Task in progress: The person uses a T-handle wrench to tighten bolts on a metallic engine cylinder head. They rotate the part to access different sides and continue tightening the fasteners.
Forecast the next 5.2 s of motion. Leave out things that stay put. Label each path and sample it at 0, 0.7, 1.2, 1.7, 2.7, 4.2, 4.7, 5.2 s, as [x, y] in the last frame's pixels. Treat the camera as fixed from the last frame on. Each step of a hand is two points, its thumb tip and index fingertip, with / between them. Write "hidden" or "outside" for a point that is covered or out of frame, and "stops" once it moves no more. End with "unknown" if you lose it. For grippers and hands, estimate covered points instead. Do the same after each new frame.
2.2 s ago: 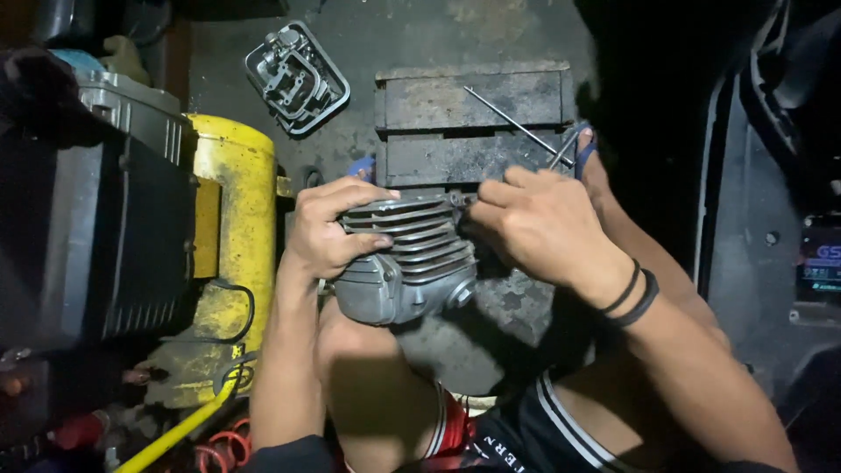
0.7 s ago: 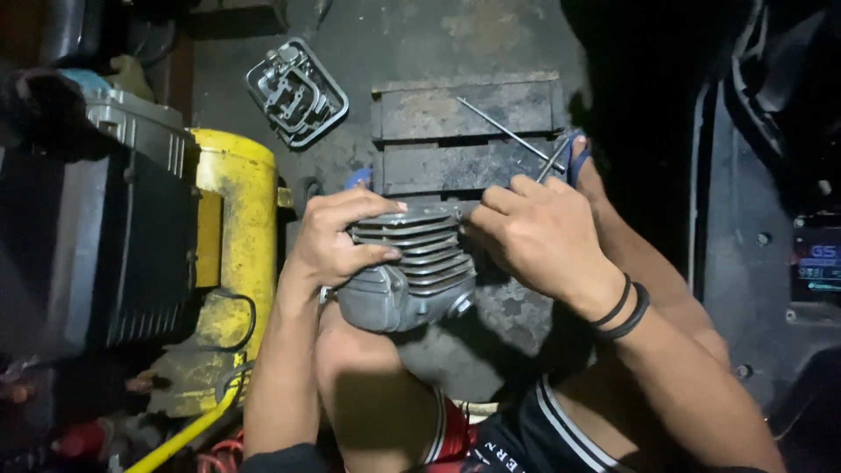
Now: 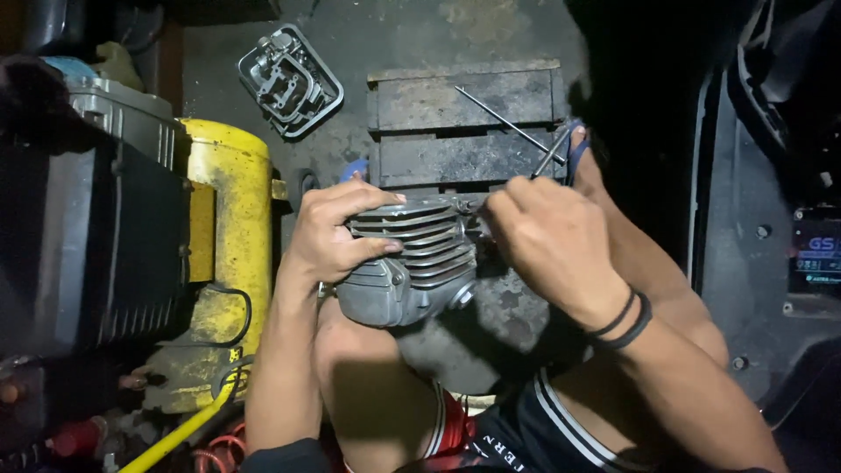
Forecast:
small thin metal tool: [477, 213] [481, 206] [477, 205] [474, 211] [473, 203] [462, 211] [477, 200] [445, 193]
left hand: [405, 247]/[400, 205] [405, 248]/[398, 206] [401, 246]/[396, 204] [400, 244]/[394, 204] [396, 239]/[390, 198] [393, 239]/[387, 202] [380, 239]/[377, 199] [363, 239]/[364, 200]
right hand: [492, 210]/[504, 218] [494, 208]/[512, 215] [493, 194]/[509, 209] [477, 220]/[500, 222] [489, 200]/[503, 205] [475, 220]/[488, 218] [490, 198]/[506, 195] [455, 199]/[459, 187]

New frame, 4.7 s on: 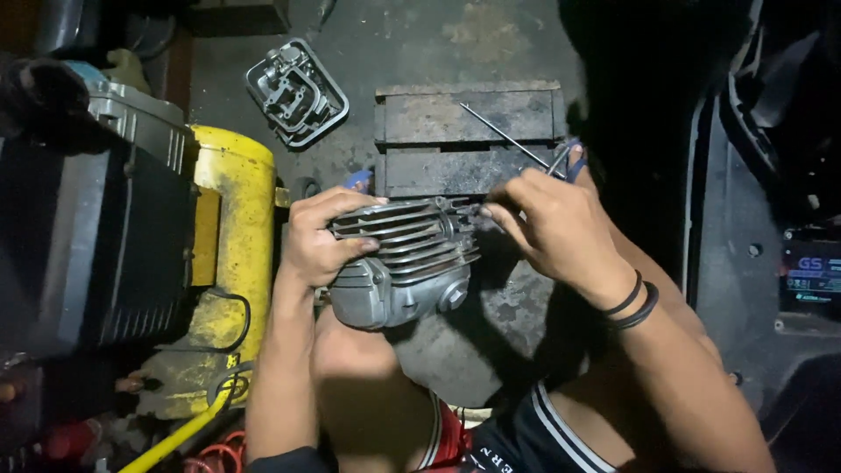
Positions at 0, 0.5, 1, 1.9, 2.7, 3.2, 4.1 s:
small thin metal tool: [478, 210] [448, 201] [444, 196] [453, 199] [448, 197] [442, 203] [434, 177]
left hand: [385, 244]/[382, 206] [368, 243]/[369, 207] [372, 249]/[373, 208] [379, 244]/[375, 206] [382, 246]/[378, 205] [374, 246]/[372, 206] [363, 245]/[366, 207]
right hand: [491, 208]/[505, 206] [458, 208]/[461, 196] [455, 189]/[466, 187] [458, 204]/[484, 186] [460, 205]/[487, 195] [454, 210]/[467, 196] [443, 174]/[446, 162]

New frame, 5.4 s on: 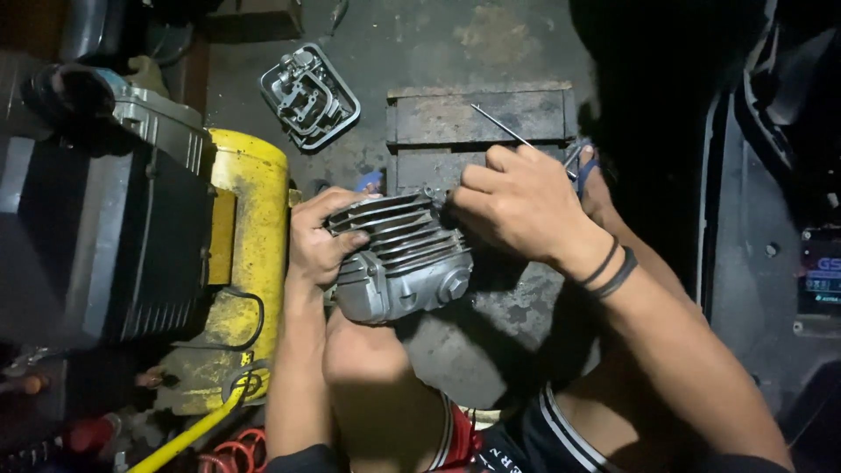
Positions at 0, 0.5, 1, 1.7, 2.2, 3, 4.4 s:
finned metal cylinder head: [399, 256] [401, 265] [406, 268] [412, 272] [416, 271] [416, 268] [452, 275]
small thin metal tool: [447, 201] [444, 209] [465, 225] [508, 219] [479, 232] [509, 208] [577, 167]
left hand: [375, 236]/[375, 201] [381, 249]/[380, 210] [389, 253]/[389, 214] [398, 270]/[399, 220] [413, 266]/[410, 225] [420, 258]/[418, 220] [481, 284]/[470, 241]
right hand: [454, 203]/[472, 204] [458, 212]/[469, 214] [483, 226]/[488, 230] [525, 224]/[528, 205] [488, 240]/[509, 237] [518, 216]/[526, 211] [591, 179]/[594, 165]

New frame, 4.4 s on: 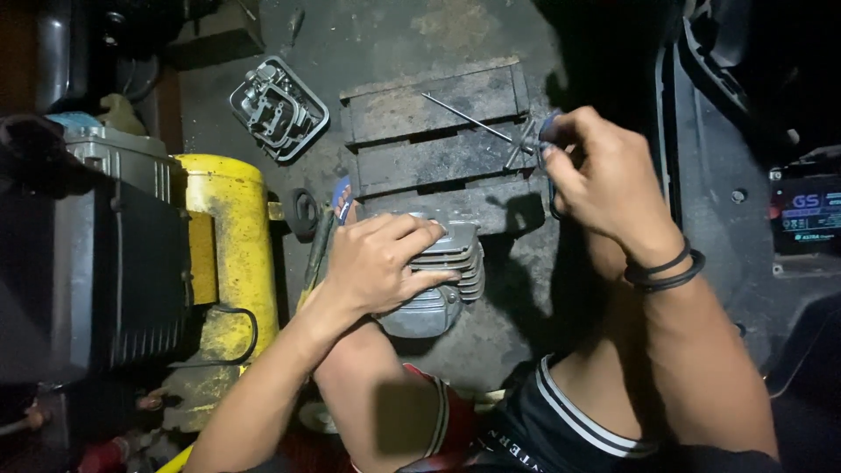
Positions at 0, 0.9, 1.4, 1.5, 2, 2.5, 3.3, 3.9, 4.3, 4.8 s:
finned metal cylinder head: [426, 273] [411, 249] [418, 244] [417, 245] [415, 242] [416, 242] [417, 232] stops
small thin metal tool: [536, 146] [496, 193] [481, 206] [490, 206] [478, 208] [487, 189] [484, 184] [482, 203] [481, 182] [482, 186]
left hand: [456, 278]/[440, 237] [441, 219]/[428, 194] [446, 213]/[430, 187] [444, 213]/[428, 188] [441, 208]/[425, 190] [442, 213]/[428, 188] [439, 201]/[423, 185] [437, 195]/[418, 182] stops
right hand: [552, 155]/[552, 141] [508, 201]/[508, 191] [482, 216]/[488, 212] [498, 213]/[499, 210] [483, 219]/[489, 213] [499, 196]/[503, 197] [496, 196]/[498, 195] [491, 211]/[500, 212] [497, 186]/[503, 190] [497, 186]/[504, 189]

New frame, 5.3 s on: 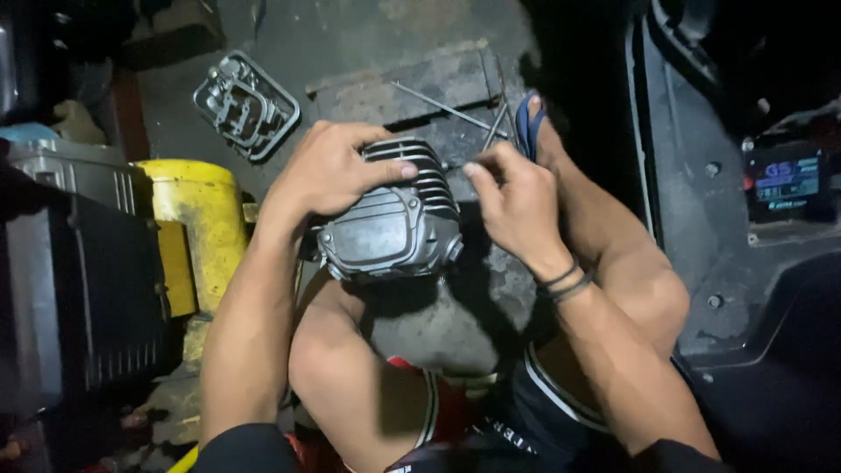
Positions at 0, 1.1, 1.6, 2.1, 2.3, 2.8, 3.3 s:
small thin metal tool: [457, 167] [456, 182] [457, 174] [454, 173] [449, 176] [453, 170] [485, 150]
left hand: [407, 175]/[397, 158] [403, 172]/[396, 153] [400, 168]/[389, 156] [399, 152]/[385, 147] [393, 147]/[381, 143] stops
right hand: [471, 171]/[476, 170] [466, 188]/[475, 187] [466, 181]/[470, 182] [463, 182]/[469, 183] [459, 186]/[463, 182] [461, 177]/[471, 175] [491, 157]/[496, 146]

